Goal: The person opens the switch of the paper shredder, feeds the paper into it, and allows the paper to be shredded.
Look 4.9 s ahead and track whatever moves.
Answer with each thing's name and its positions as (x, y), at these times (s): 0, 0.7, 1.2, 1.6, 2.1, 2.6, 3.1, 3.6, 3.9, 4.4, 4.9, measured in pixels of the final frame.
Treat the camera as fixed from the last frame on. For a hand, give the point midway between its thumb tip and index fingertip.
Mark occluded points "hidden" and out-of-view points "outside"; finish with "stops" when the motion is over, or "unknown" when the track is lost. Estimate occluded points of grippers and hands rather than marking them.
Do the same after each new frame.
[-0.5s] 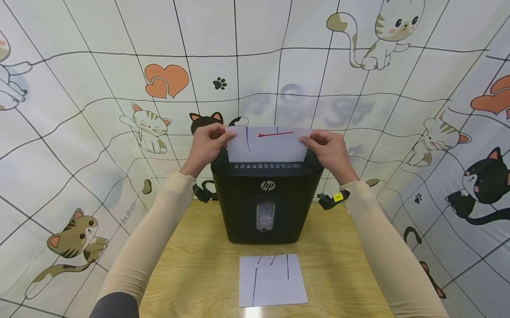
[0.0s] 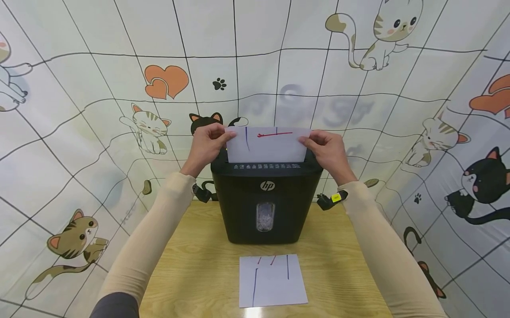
white paper sheet with red arrow and blue lines: (268, 147) (267, 146) (266, 147) (266, 150) (266, 155) (266, 159) hidden hidden hidden hidden hidden
left hand: (237, 134) (237, 139) (237, 141) (237, 148) (238, 148) (233, 151) (223, 159) (220, 183) (219, 199) (226, 226) (235, 248)
right hand: (304, 139) (303, 143) (303, 148) (303, 150) (301, 149) (304, 152) (314, 163) (320, 182) (322, 194) (320, 216) (312, 237)

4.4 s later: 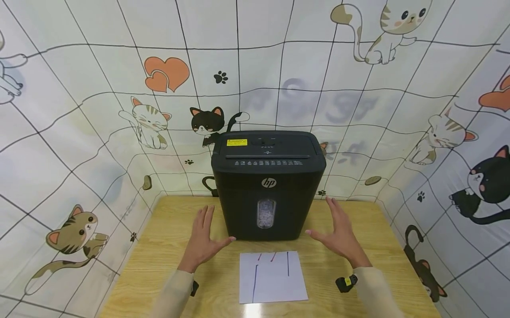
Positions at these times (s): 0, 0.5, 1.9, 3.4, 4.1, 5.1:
white paper sheet with two blue lines and two red dashes: (273, 276) (273, 276) (272, 276) (273, 262) (273, 246) (273, 216)
left hand: (226, 222) (235, 244) (250, 262) (249, 252) (244, 238) (240, 210)
right hand: (321, 214) (313, 234) (296, 258) (303, 256) (306, 239) (311, 207)

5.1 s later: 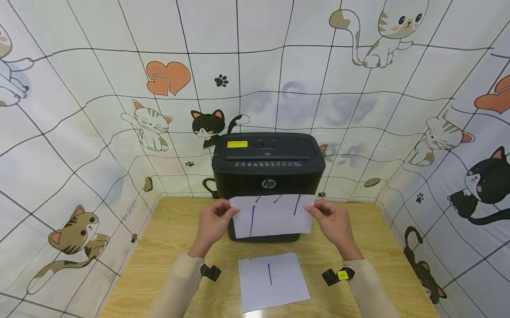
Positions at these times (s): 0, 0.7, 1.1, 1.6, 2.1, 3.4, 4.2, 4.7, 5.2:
white paper sheet with two blue lines and two red dashes: (273, 216) (273, 186) (273, 167) (274, 142) (273, 134) (268, 139) (268, 144) stops
left hand: (240, 211) (238, 181) (235, 159) (237, 131) (238, 123) (237, 132) (236, 139) (235, 141) (235, 146)
right hand: (310, 208) (316, 181) (317, 162) (319, 138) (315, 129) (306, 133) (306, 142) (306, 144) (305, 150)

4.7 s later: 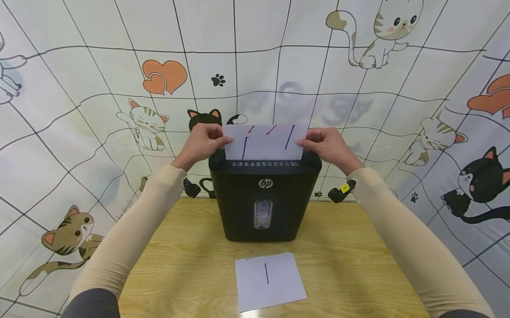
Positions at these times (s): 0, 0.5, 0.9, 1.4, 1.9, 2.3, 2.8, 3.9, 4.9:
white paper sheet with two blue lines and two red dashes: (265, 145) (264, 147) (264, 150) (264, 154) (265, 158) hidden hidden hidden hidden
left hand: (232, 141) (232, 146) (233, 145) (236, 141) (231, 136) (226, 148) (217, 173) (230, 246) (246, 267)
right hand: (302, 144) (302, 150) (301, 148) (299, 143) (305, 144) (314, 153) (320, 176) (304, 235) (288, 260)

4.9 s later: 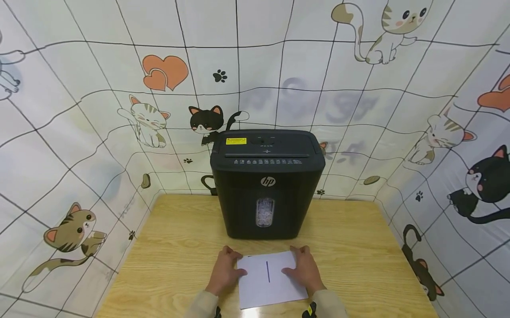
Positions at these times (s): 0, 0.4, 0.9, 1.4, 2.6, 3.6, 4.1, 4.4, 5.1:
white paper sheet with one vertical blue line: (271, 278) (272, 278) (270, 278) (269, 276) (272, 258) (272, 230) (271, 212) (274, 199) (279, 166)
left hand: (247, 264) (248, 265) (245, 263) (245, 262) (245, 245) (242, 216) (241, 197) (241, 184) (239, 149)
right hand: (290, 258) (290, 260) (290, 260) (292, 259) (304, 250) (307, 221) (312, 204) (315, 190) (323, 155)

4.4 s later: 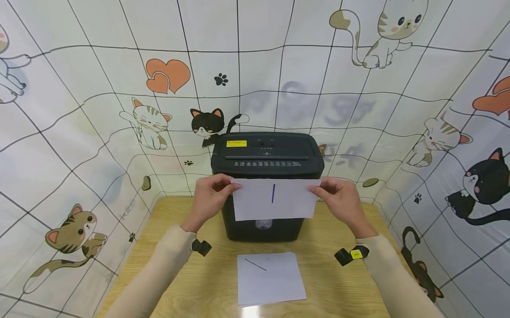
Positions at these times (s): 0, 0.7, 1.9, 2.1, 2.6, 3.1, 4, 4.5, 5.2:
white paper sheet with one vertical blue line: (274, 199) (278, 165) (271, 134) (271, 136) (270, 138) (269, 139) (267, 143) stops
left hand: (242, 186) (240, 151) (238, 119) (239, 121) (237, 124) (236, 128) (235, 134) stops
right hand: (314, 191) (322, 157) (312, 127) (313, 128) (309, 129) (309, 134) (305, 139) stops

